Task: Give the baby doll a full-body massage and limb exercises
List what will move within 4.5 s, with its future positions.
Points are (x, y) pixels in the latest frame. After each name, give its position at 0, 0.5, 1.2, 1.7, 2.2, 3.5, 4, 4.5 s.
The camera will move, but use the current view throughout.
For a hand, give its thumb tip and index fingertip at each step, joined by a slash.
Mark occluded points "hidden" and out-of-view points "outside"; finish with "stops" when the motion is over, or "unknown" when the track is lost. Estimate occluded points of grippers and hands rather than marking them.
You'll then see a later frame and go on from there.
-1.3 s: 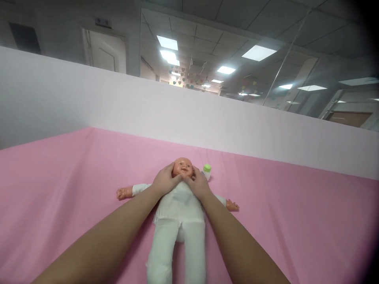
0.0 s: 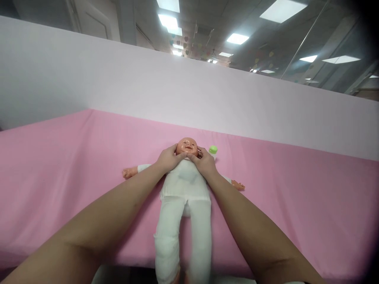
baby doll in white outfit: (187, 183) (186, 184) (185, 184) (185, 184) (185, 184) (185, 183) (185, 183) (180, 188)
right hand: (188, 154)/(194, 147) (195, 149)/(193, 147) (196, 150)/(195, 146) (190, 153)/(192, 150) (192, 151)/(194, 148) (193, 151)/(194, 150) (188, 154)/(195, 152) (208, 150)/(206, 142)

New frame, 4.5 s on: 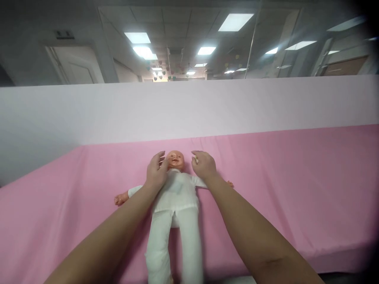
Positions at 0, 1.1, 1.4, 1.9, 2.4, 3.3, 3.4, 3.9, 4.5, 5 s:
left hand: (168, 158)/(166, 152) (184, 143)/(189, 148) (159, 143)/(168, 145) (151, 142)/(167, 142) (152, 142)/(172, 144) (151, 143)/(171, 144) (148, 143)/(168, 143) (167, 149)/(184, 151) (157, 146)/(175, 146) (147, 143)/(169, 144)
right hand: (194, 159)/(191, 152) (197, 162)/(195, 151) (169, 173)/(170, 152) (154, 190)/(155, 164) (157, 188)/(163, 159) (157, 188)/(159, 160) (153, 196)/(155, 162) (161, 184)/(165, 157) (154, 195)/(157, 164) (157, 190)/(156, 164)

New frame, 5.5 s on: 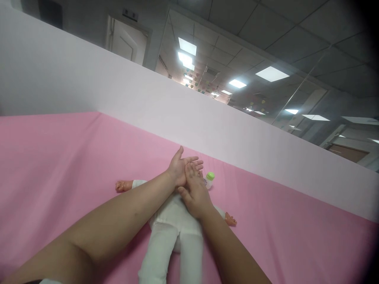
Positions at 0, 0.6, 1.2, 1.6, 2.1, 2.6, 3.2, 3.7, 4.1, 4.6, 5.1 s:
baby doll in white outfit: (177, 213) (177, 213) (190, 209) (198, 202) (205, 196) (199, 200) (199, 199) (204, 196) (197, 202) (197, 203) (205, 202)
left hand: (182, 146)/(199, 157) (186, 147)/(203, 157) (177, 188)/(180, 184) (177, 192)/(180, 185) (185, 261)/(203, 229) (178, 202)/(183, 183) (177, 199)/(181, 183) (186, 283)/(211, 237) (178, 196)/(183, 182) (177, 193)/(180, 183) (192, 261)/(209, 232)
right hand: (179, 187)/(187, 165) (174, 192)/(187, 165) (187, 249)/(179, 217) (182, 258)/(172, 216) (198, 199)/(194, 186) unknown

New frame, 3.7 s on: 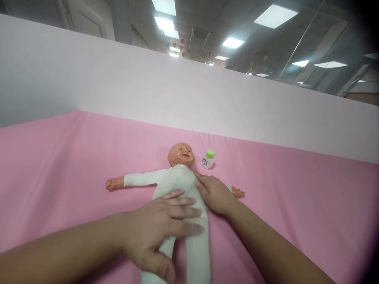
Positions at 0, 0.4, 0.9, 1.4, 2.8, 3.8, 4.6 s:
left hand: outside/(209, 226) (172, 184)/(177, 169) (171, 181)/(175, 169) (189, 256)/(208, 218) (130, 170)/(131, 163) (132, 160)/(130, 156) (134, 159)/(127, 161)
right hand: (197, 182)/(190, 169) (195, 188)/(191, 173) (185, 206)/(177, 183) (196, 185)/(190, 172) (226, 193)/(230, 187) (232, 175)/(230, 169) (228, 170)/(228, 171)

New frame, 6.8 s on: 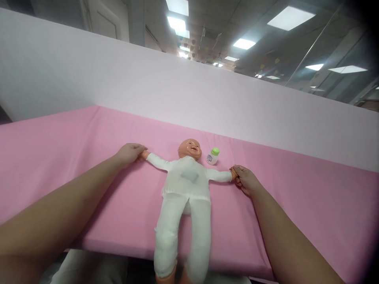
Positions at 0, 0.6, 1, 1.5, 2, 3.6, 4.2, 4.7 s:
left hand: (148, 149)/(147, 150) (148, 152)/(147, 150) (148, 150)/(147, 151) (148, 153)/(148, 150) (148, 150)/(145, 152) (149, 153)/(147, 152) (153, 152)/(153, 151) (166, 159)/(164, 152)
right hand: (232, 166)/(231, 170) (231, 170)/(232, 170) (234, 164)/(234, 172) (233, 170)/(233, 166) (233, 165)/(234, 172) (230, 171)/(232, 172) (230, 164)/(227, 162) (220, 169)/(226, 156)

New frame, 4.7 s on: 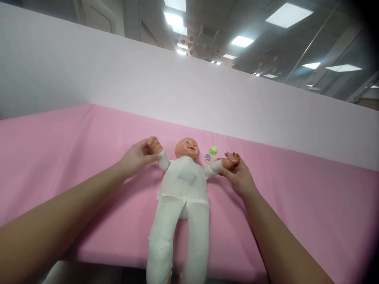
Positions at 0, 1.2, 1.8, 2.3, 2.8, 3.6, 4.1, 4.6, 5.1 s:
left hand: (162, 160)/(159, 152) (169, 179)/(175, 171) (155, 153)/(151, 157) (168, 173)/(173, 165) (159, 154)/(159, 152) (170, 182)/(179, 173) (157, 148)/(154, 153) (170, 177)/(176, 168) (161, 153)/(162, 154)
right hand: (219, 169)/(224, 156) (209, 186)/(204, 172) (224, 165)/(222, 160) (210, 183)/(206, 169) (222, 164)/(219, 155) (202, 192)/(194, 180) (226, 162)/(225, 157) (212, 181)/(210, 169) (222, 167)/(223, 155)

